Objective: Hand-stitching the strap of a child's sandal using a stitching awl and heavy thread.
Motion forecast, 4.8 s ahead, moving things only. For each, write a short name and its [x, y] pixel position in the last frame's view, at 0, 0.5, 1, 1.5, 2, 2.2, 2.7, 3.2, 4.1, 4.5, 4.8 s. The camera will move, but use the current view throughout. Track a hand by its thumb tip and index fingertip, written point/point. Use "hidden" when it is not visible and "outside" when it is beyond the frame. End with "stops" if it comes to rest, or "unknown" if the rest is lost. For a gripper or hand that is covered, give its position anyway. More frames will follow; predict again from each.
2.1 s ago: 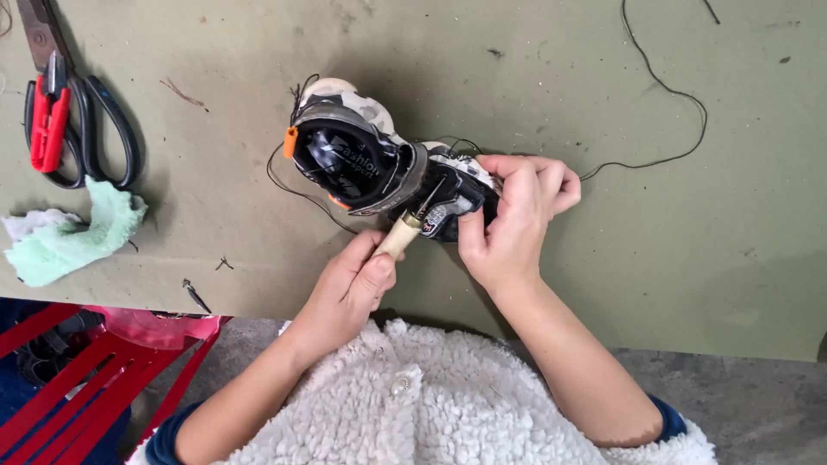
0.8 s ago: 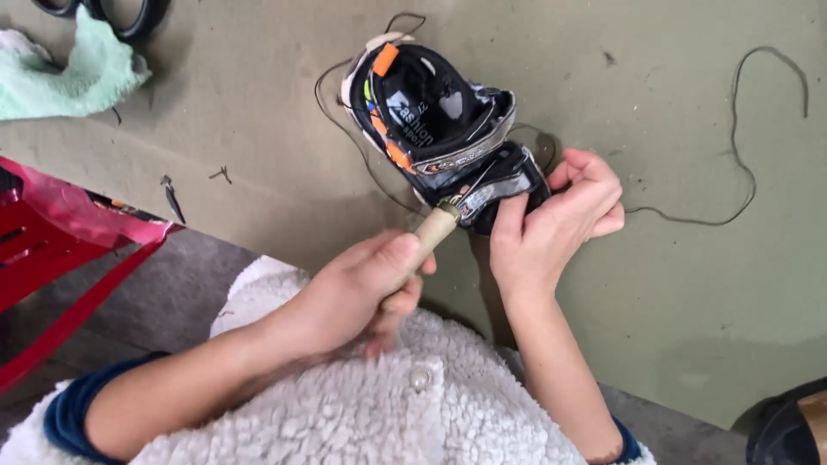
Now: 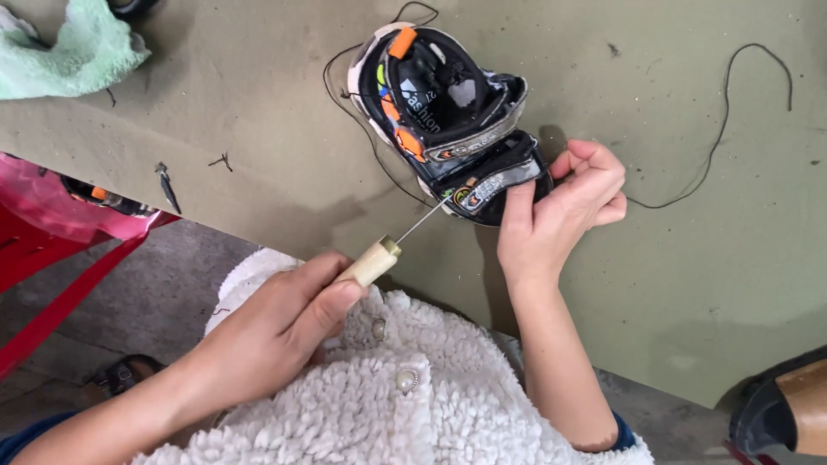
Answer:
wooden-handled stitching awl: [381, 256] [388, 221] [389, 207] [385, 213] [374, 228] [386, 223] [394, 231] [400, 198] [407, 192] [406, 194] [400, 199]
left hand: [359, 284]/[341, 312] [369, 249]/[346, 257] [369, 238]/[340, 247] [355, 225]/[317, 255] [340, 243]/[319, 279] [358, 235]/[318, 261] [368, 246]/[334, 268] [375, 208]/[335, 242] [379, 187]/[378, 230] [378, 189]/[377, 233] [373, 193]/[373, 236]
right hand: [531, 187]/[570, 150] [539, 181]/[569, 140] [500, 172]/[544, 144] [503, 172]/[544, 145] [502, 176]/[530, 152] [504, 177]/[529, 151] [508, 176]/[530, 156] [512, 176]/[533, 153] [513, 170]/[536, 147] stops

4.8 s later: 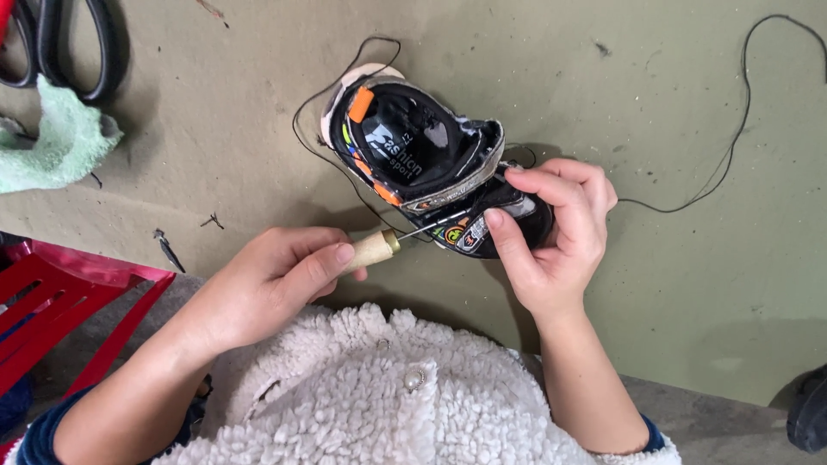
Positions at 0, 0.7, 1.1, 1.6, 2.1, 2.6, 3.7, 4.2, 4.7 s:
right hand: [491, 206]/[513, 178] [491, 206]/[514, 179] [494, 206]/[509, 180] [492, 209]/[507, 186] [485, 193]/[501, 192] [483, 189]/[502, 189] [465, 200]/[472, 211] [497, 180]/[499, 187] [499, 178]/[496, 187]

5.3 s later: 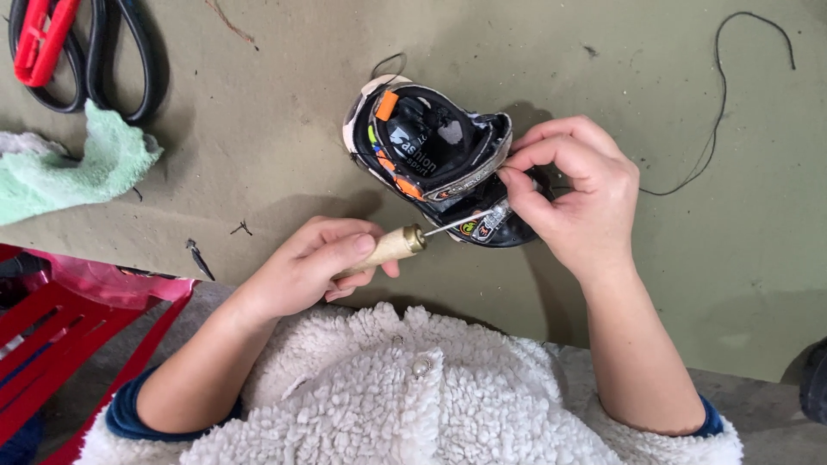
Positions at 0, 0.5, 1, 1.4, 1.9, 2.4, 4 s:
child's black sandal with camouflage sole: [442, 160] [452, 169] [461, 175] [474, 170] [450, 186] [421, 224] [445, 223]
wooden-handled stitching awl: [403, 242] [6, 359] [192, 202] [415, 13] [370, 169] [322, 242] [370, 190]
heavy black thread: [685, 182] [319, 235] [339, 215] [710, 188] [695, 165] [627, 168] [541, 235]
left hand: [371, 240]/[392, 273] [65, 308]/[75, 323] unknown
right hand: [509, 167]/[513, 170] [514, 169]/[522, 170] [571, 186]/[579, 158] [562, 184]/[566, 177] [554, 168]/[555, 176] [560, 217]/[525, 192] [657, 252]/[667, 272]

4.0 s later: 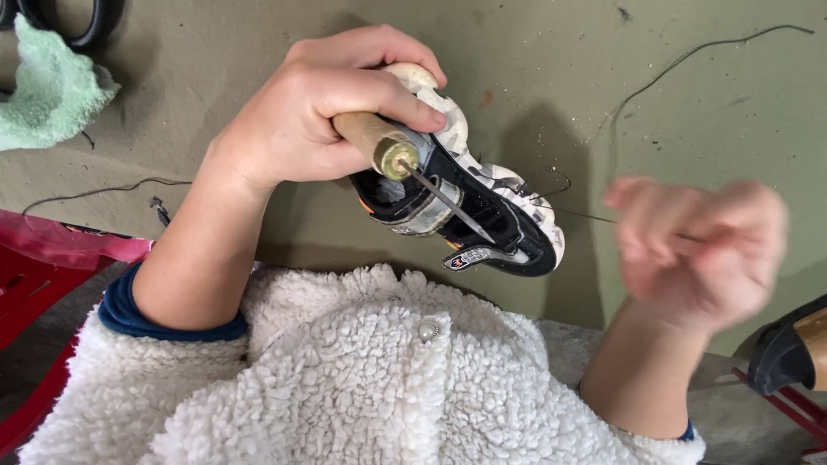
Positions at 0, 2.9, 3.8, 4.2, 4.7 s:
child's black sandal with camouflage sole: [459, 194] [484, 163] [495, 219] [500, 214] [498, 212]
wooden-handled stitching awl: [392, 154] [417, 257] [437, 196] [449, 198] [460, 195]
heavy black thread: [601, 218] [715, 120] stops
left hand: [421, 127]/[430, 127] [435, 235]/[442, 163] [442, 224]/[342, 193] [457, 224]/[336, 202] [463, 224]/[351, 195]
right hand: [693, 239]/[698, 260] [712, 244]/[741, 168] [599, 221]/[613, 178] [592, 212]/[609, 175] [594, 205]/[610, 174]

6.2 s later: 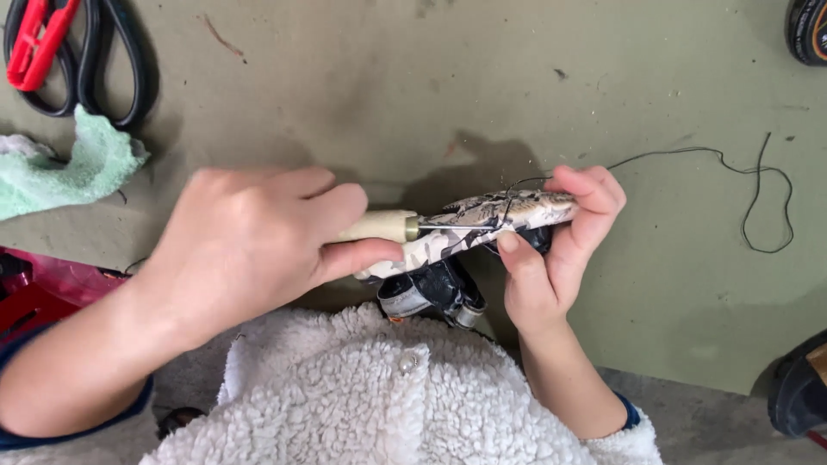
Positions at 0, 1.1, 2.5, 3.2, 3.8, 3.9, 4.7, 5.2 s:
child's black sandal with camouflage sole: [459, 239] [433, 244] [431, 253] [431, 247] [441, 244] [442, 244] [446, 233] [452, 234]
wooden-handled stitching awl: [395, 226] [317, 214] [353, 246] [353, 244] [355, 252] [362, 260] [361, 246] [360, 248]
heavy black thread: [640, 156] [640, 156] [529, 181] [571, 175] [609, 166] [608, 166] [695, 171] [679, 175]
left hand: [397, 255]/[313, 232] [320, 239]/[326, 227] [385, 277]/[357, 230] [385, 275]/[350, 232] [390, 273]/[353, 231] [389, 279]/[352, 244] [393, 269]/[360, 224] [398, 270]/[361, 226]
right hand: [509, 233]/[559, 175] [493, 224]/[535, 196] [516, 251]/[480, 214] [524, 258]/[533, 248] [531, 229]/[542, 229] [529, 225]/[538, 227] [537, 217]/[545, 216] [539, 199]/[561, 201]

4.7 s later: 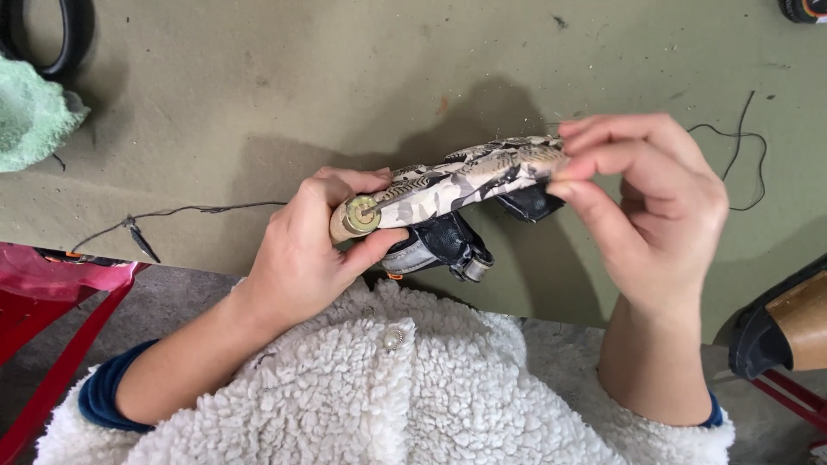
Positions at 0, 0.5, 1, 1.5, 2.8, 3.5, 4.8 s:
child's black sandal with camouflage sole: [452, 196] [461, 196] [489, 204] [510, 199] [513, 197] [516, 201] [523, 204]
wooden-handled stitching awl: [360, 213] [359, 215] [361, 187] [406, 180] [422, 199] [427, 216] [477, 200]
heavy black thread: [704, 127] [692, 134] [742, 142] [749, 130] [746, 115] [734, 114] [749, 133]
left hand: [396, 236]/[359, 188] [401, 238]/[360, 190] [368, 214]/[361, 159] [416, 201]/[393, 160] [422, 207]/[404, 225] [424, 227]/[415, 239] [453, 195]/[526, 177]
right hand: [554, 175]/[562, 174] [555, 157]/[577, 158] [559, 123]/[579, 119] [566, 125]/[566, 123] [570, 125]/[543, 114] [543, 168]/[547, 110] [555, 172]/[615, 92]

